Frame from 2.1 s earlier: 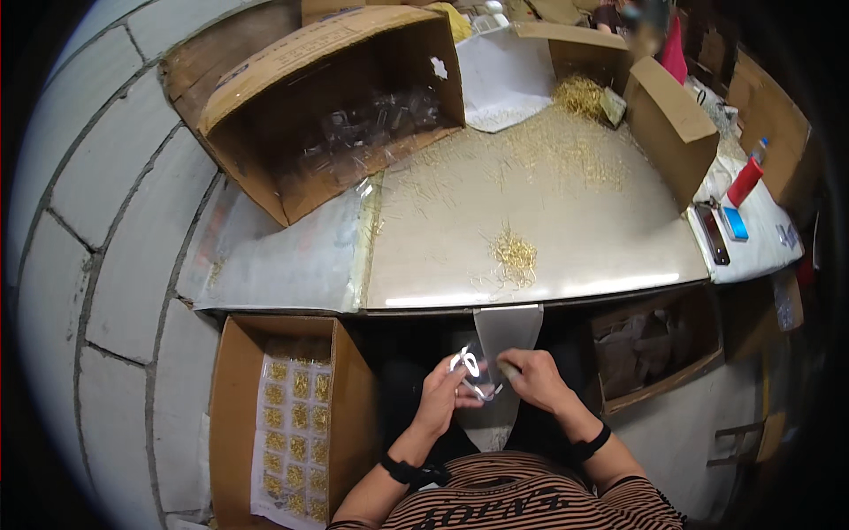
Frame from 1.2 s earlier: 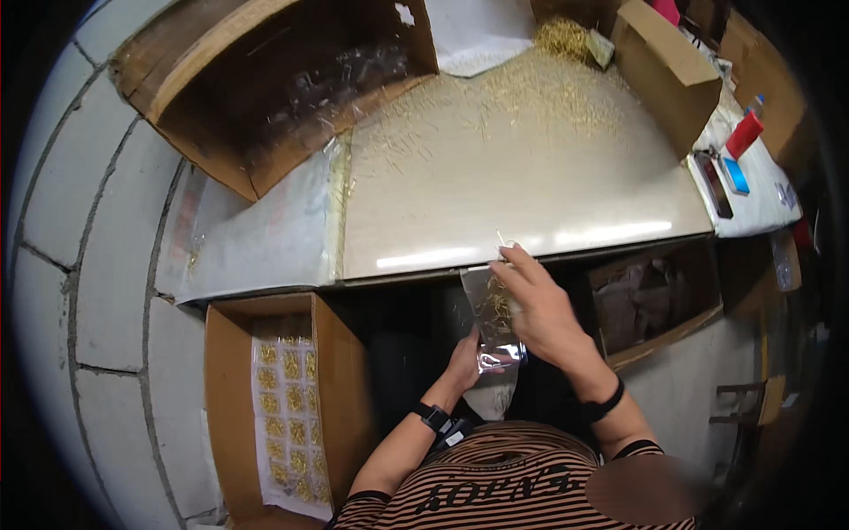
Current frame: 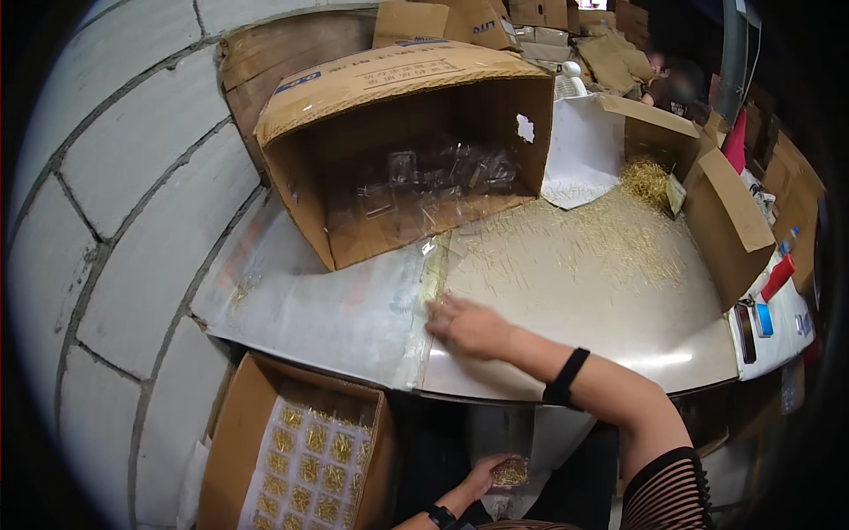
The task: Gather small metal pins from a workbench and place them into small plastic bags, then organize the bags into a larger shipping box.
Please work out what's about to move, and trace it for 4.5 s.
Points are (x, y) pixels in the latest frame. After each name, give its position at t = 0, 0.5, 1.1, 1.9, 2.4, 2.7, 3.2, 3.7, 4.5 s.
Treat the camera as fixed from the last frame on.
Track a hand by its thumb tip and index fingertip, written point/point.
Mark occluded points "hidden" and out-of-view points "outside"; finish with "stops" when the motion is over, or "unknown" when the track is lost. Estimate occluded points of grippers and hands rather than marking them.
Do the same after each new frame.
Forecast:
small clear plastic container: (508, 472) (509, 476) (498, 475) (500, 489) (513, 475) (520, 473) (518, 470) (517, 466) (589, 511)
small pile of gold pins: (508, 473) (509, 477) (500, 478) (498, 491) (508, 475) (516, 473) (514, 471) (511, 469) (586, 507)
left hand: (505, 455)/(518, 455) (511, 462)/(518, 461) (502, 461)/(507, 460) (496, 465)/(510, 477) (501, 439)/(521, 441) (507, 442)/(525, 445) (509, 446)/(522, 443) (507, 443)/(520, 441) (601, 475)/(609, 480)
right hand: (451, 336)/(431, 322) (575, 348)/(558, 323) (574, 359)/(567, 331) (563, 483)/(559, 464) (523, 484)/(524, 458) (532, 480)/(538, 450) (530, 476)/(537, 452) (525, 473)/(529, 454) (601, 514)/(622, 493)

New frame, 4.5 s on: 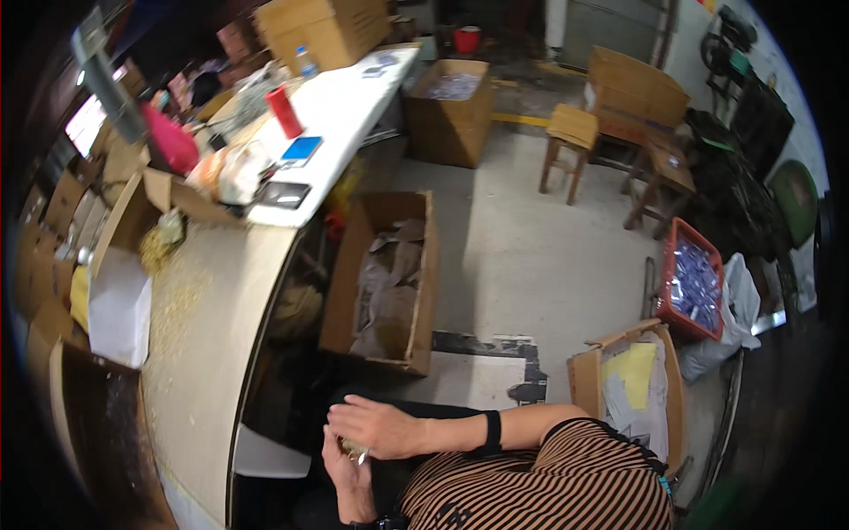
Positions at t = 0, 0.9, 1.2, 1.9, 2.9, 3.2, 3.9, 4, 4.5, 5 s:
small clear plastic container: (354, 448) (358, 445) (358, 452) (352, 454) (320, 427) (293, 468) (218, 473) (216, 473) (228, 476) (236, 465)
small pile of gold pins: (352, 448) (357, 454) (357, 455) (353, 459) (320, 429) (291, 468) (222, 472) (214, 472) (225, 469) (236, 467)
left hand: (325, 425)/(340, 413) (327, 439)/(344, 424) (329, 440)/(342, 425) (331, 445)/(334, 435) (286, 438)/(304, 416) (269, 467)/(282, 441) (205, 479)/(215, 449) (207, 480)/(216, 451) (212, 481)/(220, 453) (219, 475)/(228, 458)
right hand: (355, 443)/(332, 424) (370, 455)/(352, 445) (370, 453)/(343, 437) (370, 455)/(339, 442) (312, 399)/(288, 380) (280, 469)/(245, 451) (214, 484)/(189, 467) (209, 487)/(186, 468) (229, 481)/(204, 473) (229, 450)/(205, 442)

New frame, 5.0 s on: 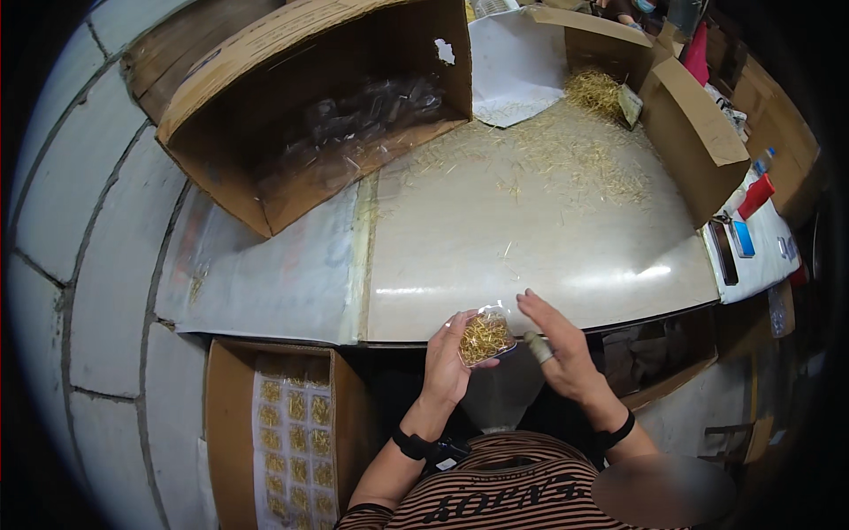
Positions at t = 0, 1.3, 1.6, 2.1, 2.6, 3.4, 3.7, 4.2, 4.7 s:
small clear plastic container: (487, 337) (458, 415) (430, 421) (360, 443) (362, 444) (321, 458) (295, 459) (317, 451) (466, 365)
small pile of gold pins: (484, 338) (449, 423) (423, 427) (361, 444) (363, 446) (318, 463) (295, 459) (318, 452) (462, 368)
left hand: (454, 316)/(481, 315) (421, 398)/(446, 391) (399, 404)/(423, 399) (343, 433)/(353, 421) (339, 432)/(353, 414) (291, 444)/(309, 430) (273, 455)/(283, 442) (295, 445)/(305, 431) (456, 341)/(469, 335)
right hand: (528, 341)/(524, 305) (471, 447)/(451, 419) (448, 450)/(422, 426) (382, 459)/(355, 426) (376, 466)/(344, 429) (359, 483)/(313, 460) (387, 464)/(353, 449) (382, 476)/(336, 464) (485, 403)/(472, 371)

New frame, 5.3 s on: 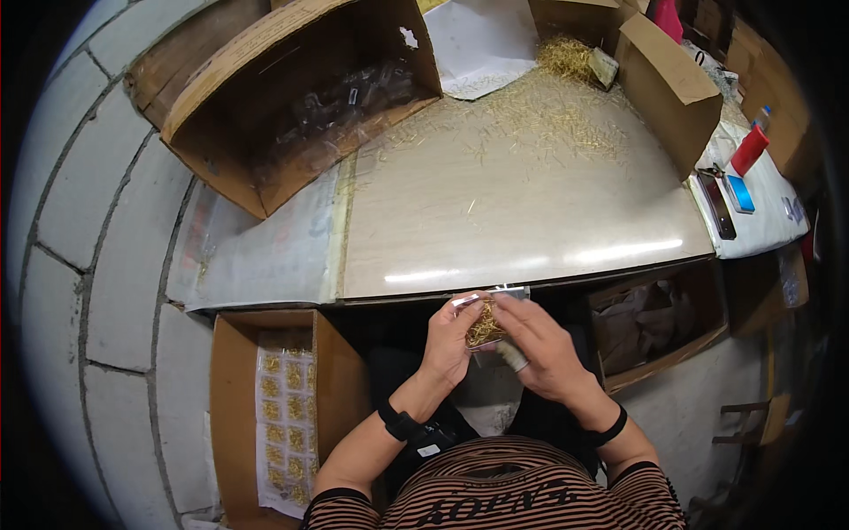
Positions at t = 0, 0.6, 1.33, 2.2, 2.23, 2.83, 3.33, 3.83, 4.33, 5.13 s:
small clear plastic container: (486, 321) (489, 333) (447, 329) (275, 444) (276, 439) (294, 414) (296, 443) outside hidden hidden
small pile of gold pins: (484, 325) (489, 336) (446, 331) (275, 444) (276, 439) (294, 414) (296, 443) outside hidden hidden
left hand: (475, 302)/(485, 296) (473, 317)/(491, 307) (412, 312)/(439, 310) (256, 440)/(257, 439) (260, 436)/(260, 434) (280, 406)/(277, 404) (279, 437)/(281, 429) (351, 528)/(355, 524) (309, 495)/(311, 498) (396, 256)/(401, 255)
right hand: (503, 350)/(496, 310) (489, 358)/(488, 309) (485, 355)/(478, 320) (322, 401)/(315, 395) (307, 405)/(304, 399) (308, 411)/(319, 411) (313, 447)/(316, 439) (352, 397)/(352, 399) (369, 418)/(355, 411) (616, 165)/(620, 160)

